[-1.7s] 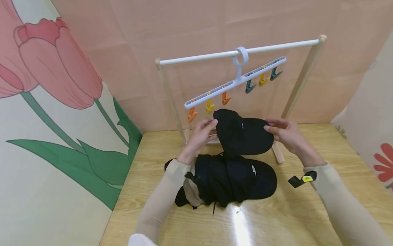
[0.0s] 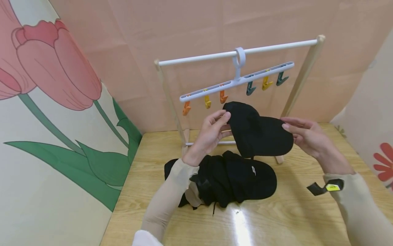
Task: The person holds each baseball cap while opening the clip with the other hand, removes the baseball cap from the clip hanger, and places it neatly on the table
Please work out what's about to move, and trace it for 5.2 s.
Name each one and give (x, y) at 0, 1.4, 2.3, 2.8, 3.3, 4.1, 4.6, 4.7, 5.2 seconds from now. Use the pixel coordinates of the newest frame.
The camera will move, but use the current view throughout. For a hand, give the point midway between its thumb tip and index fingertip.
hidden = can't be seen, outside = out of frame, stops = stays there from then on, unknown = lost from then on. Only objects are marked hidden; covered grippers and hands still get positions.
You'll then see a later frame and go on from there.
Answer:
black baseball cap: (256, 131) (271, 148) (268, 161) (266, 165) (263, 169) (260, 173) (259, 175) stops
left hand: (238, 115) (250, 133) (249, 149) (250, 153) (250, 156) (248, 161) (249, 166) stops
right hand: (290, 123) (307, 140) (302, 151) (296, 156) (290, 160) (288, 164) (287, 167) (287, 168) (286, 170)

